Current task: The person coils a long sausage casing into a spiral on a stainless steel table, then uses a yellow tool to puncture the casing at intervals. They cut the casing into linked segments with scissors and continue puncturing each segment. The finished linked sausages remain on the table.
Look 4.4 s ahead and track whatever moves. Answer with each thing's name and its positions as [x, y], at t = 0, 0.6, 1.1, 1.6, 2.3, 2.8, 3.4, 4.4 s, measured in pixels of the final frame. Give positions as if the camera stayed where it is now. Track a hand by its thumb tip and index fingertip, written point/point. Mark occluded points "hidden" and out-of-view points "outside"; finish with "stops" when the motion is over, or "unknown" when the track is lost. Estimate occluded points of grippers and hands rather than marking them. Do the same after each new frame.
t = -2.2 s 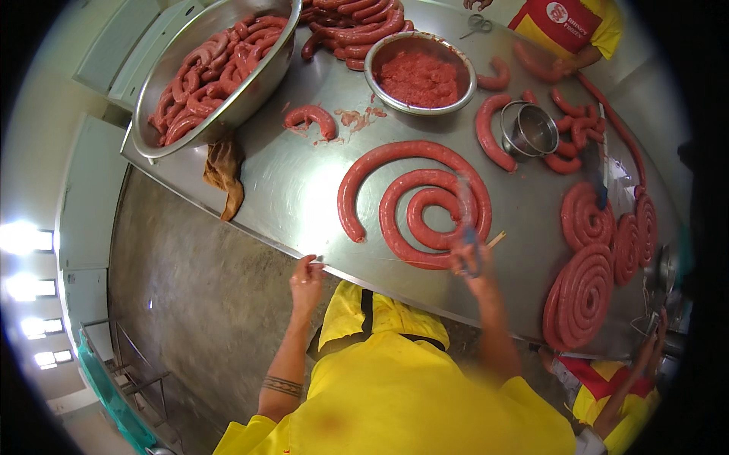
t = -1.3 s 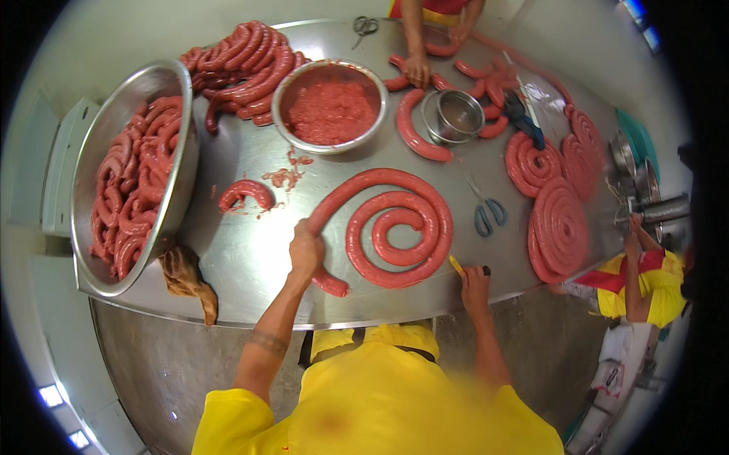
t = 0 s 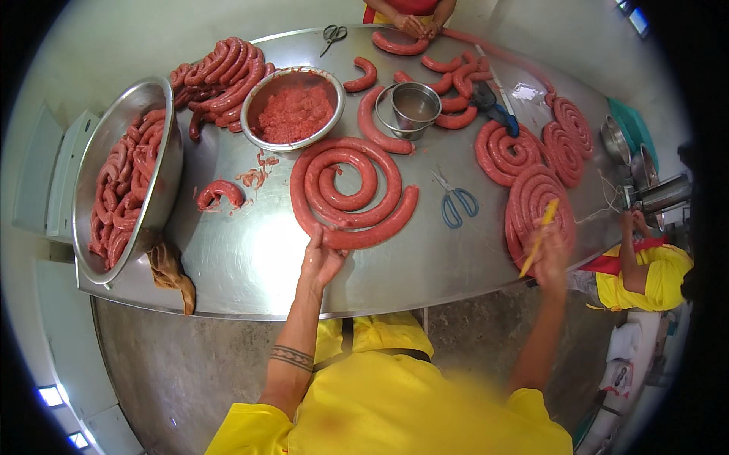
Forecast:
long coiled red sausage: [351, 193] [341, 212] [332, 208] [327, 216] [330, 216] [328, 227] [315, 228] [310, 231]
yellow netting needle with twine: [539, 238] [328, 304] [259, 315] [311, 154] [291, 246] [354, 154] [274, 255] [187, 288]
left hand: [318, 225]/[329, 227] [310, 257]/[324, 259] [297, 241]/[317, 251] [277, 251]/[303, 256] [267, 273]/[268, 268] [285, 281]/[290, 287] [261, 290]/[263, 289] [255, 300]/[253, 295]
right hand: [546, 227]/[536, 225] [347, 310]/[352, 315] [304, 319]/[305, 322] [325, 135]/[324, 138] [300, 247]/[290, 237] [424, 115]/[404, 117] [327, 250]/[320, 240] [260, 288]/[253, 280]

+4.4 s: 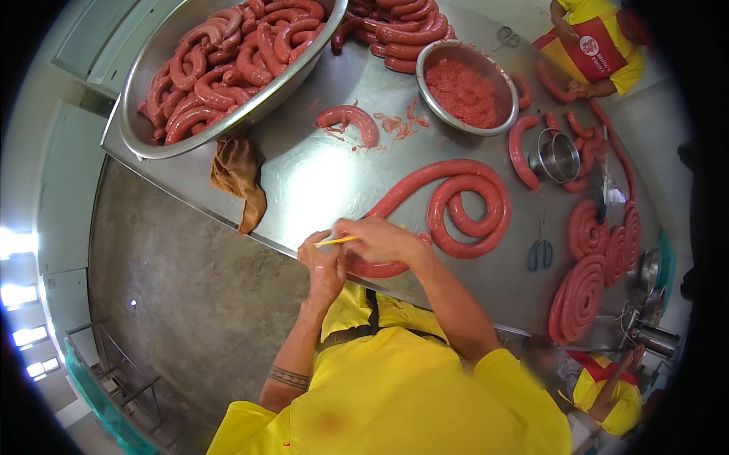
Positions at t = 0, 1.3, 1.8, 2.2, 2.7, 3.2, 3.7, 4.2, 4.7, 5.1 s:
long coiled red sausage: [439, 214] [428, 215] [431, 219] [448, 221] [433, 221] [410, 220] [392, 214] [417, 223] [426, 224] [422, 230]
yellow netting needle with twine: [344, 240] [437, 225] [429, 219] [575, 219] [485, 195] [508, 248] [515, 177] [597, 292] [478, 242] [520, 257]
left hand: [341, 253]/[342, 246] [343, 243]/[346, 242] [345, 239]/[350, 247] [390, 261]/[387, 267] [385, 282]/[394, 286] [421, 267]/[419, 245] [436, 274]/[435, 271] [467, 267]/[470, 271] [459, 247]/[460, 243] [478, 259]/[470, 264]
right hand: [359, 244]/[353, 232] [434, 229]/[431, 216] [418, 215]/[405, 217] [611, 206]/[605, 211] [478, 201]/[479, 193] [492, 253]/[507, 241] [517, 172]/[507, 172] [604, 288]/[599, 285] [469, 247]/[467, 236] [517, 251]/[506, 259]

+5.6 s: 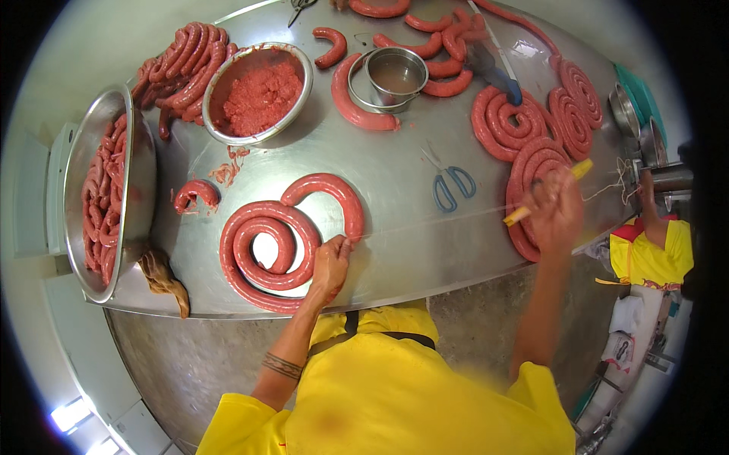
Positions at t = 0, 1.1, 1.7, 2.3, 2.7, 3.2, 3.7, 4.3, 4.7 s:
long coiled red sausage: [284, 241] [286, 242] [291, 262] [292, 256] [301, 240] [308, 225] [309, 226] [299, 230] [295, 228]
yellow netting needle with twine: [548, 192] [441, 278] [493, 186] [393, 217] [404, 219] [367, 300] [256, 235] [283, 248] [501, 196]
left hand: [347, 241]/[347, 249] [344, 249]/[349, 254] [375, 277]/[371, 278] [261, 291]/[247, 289] [270, 255]/[279, 255] [288, 272]/[298, 278] [295, 273]/[304, 273] [282, 267]/[297, 265] [277, 265]/[291, 266]
right hand: [552, 187]/[545, 193] [434, 262]/[432, 250] [452, 199]/[450, 205] [390, 228]/[397, 217] [392, 233]/[400, 218] [364, 303]/[366, 295] [255, 239]/[256, 230] [270, 243]/[273, 237] [499, 195]/[495, 200]

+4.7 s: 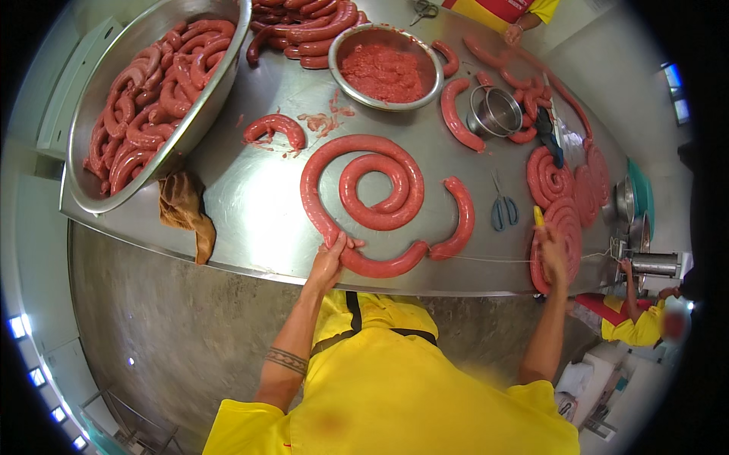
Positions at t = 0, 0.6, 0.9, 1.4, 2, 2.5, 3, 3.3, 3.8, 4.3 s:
yellow netting needle with twine: [541, 230] [316, 263] [394, 109] [508, 215] [404, 269] [397, 283] [276, 223] [377, 237] [286, 276] [424, 107]
left hand: [342, 233]/[352, 238] [309, 231]/[335, 228] [325, 243]/[340, 253] [314, 228]/[350, 233] [313, 222]/[329, 226] [327, 220]/[325, 228] [292, 243]/[325, 240] [316, 228]/[340, 236] [291, 229]/[322, 232] [324, 241]/[327, 252]
right hand: [541, 228]/[535, 232] [315, 253]/[311, 261] [396, 94]/[385, 91] [522, 199]/[511, 193] [408, 273]/[401, 277] [398, 288]/[397, 286] [278, 235]/[270, 233] [371, 226]/[361, 232] [296, 278]/[299, 284] [425, 97]/[415, 93]

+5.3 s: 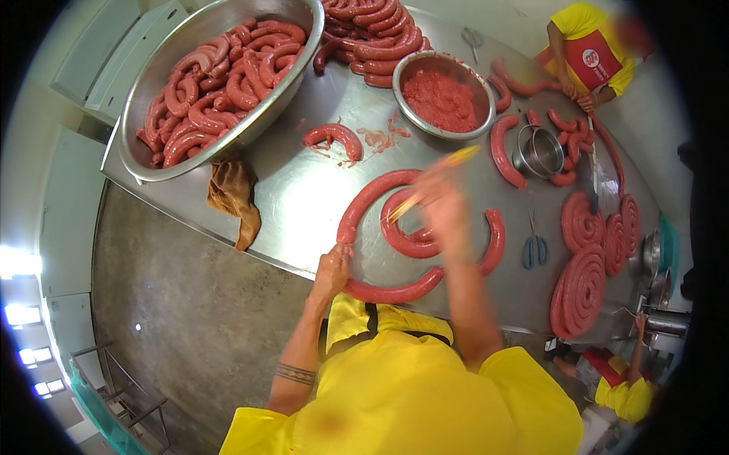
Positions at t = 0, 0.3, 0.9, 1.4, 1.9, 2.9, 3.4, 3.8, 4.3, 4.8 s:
yellow netting needle with twine: [433, 184] [487, 221] [333, 207] [422, 260] [364, 203] [330, 227] [614, 202] [494, 227] [444, 152] [593, 268]
left hand: [346, 247]/[347, 255] [348, 245]/[352, 252] [340, 251]/[342, 249] [323, 250]/[324, 250] [338, 251]/[342, 259] [316, 243]/[317, 246] [352, 255]/[353, 260] [346, 274]/[355, 275] [412, 292]/[413, 283] [430, 299]/[426, 296]
right hand: [454, 165]/[442, 171] [483, 213]/[477, 216] [346, 209]/[344, 206] [420, 260]/[415, 252] [376, 180]/[366, 185] [323, 233]/[321, 226] [606, 185]/[597, 180] [476, 233]/[492, 219] [444, 168]/[441, 156] [600, 260]/[598, 253]

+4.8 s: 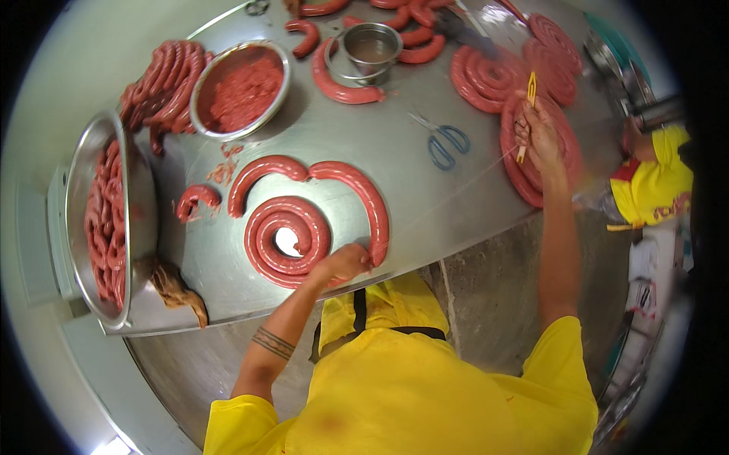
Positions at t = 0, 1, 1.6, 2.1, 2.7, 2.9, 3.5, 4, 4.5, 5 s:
long coiled red sausage: [303, 222] [329, 214] [325, 213] [325, 210] [329, 211] [328, 209] [326, 209] [329, 211] stops
yellow netting needle with twine: [526, 117] [379, 197] [595, 165] [384, 193] [511, 178] [587, 193] [417, 185] [426, 193] [581, 138] [450, 196]
left hand: [369, 267]/[366, 265] [372, 209]/[377, 209] [389, 207]/[389, 215] [370, 212]/[372, 209] [412, 209]/[409, 213] [399, 205]/[397, 209] [380, 209]/[379, 208] [396, 214]/[395, 209] [405, 217]/[402, 222] [385, 216]/[386, 217]
right hand: [528, 103]/[519, 97] [387, 207]/[380, 201] [594, 162]/[585, 160] [396, 198]/[398, 181] [518, 172]/[509, 174] [596, 182]/[587, 184] [424, 197]/[422, 185] [416, 199]/[418, 188] [553, 146]/[539, 152] [447, 204]/[445, 189]

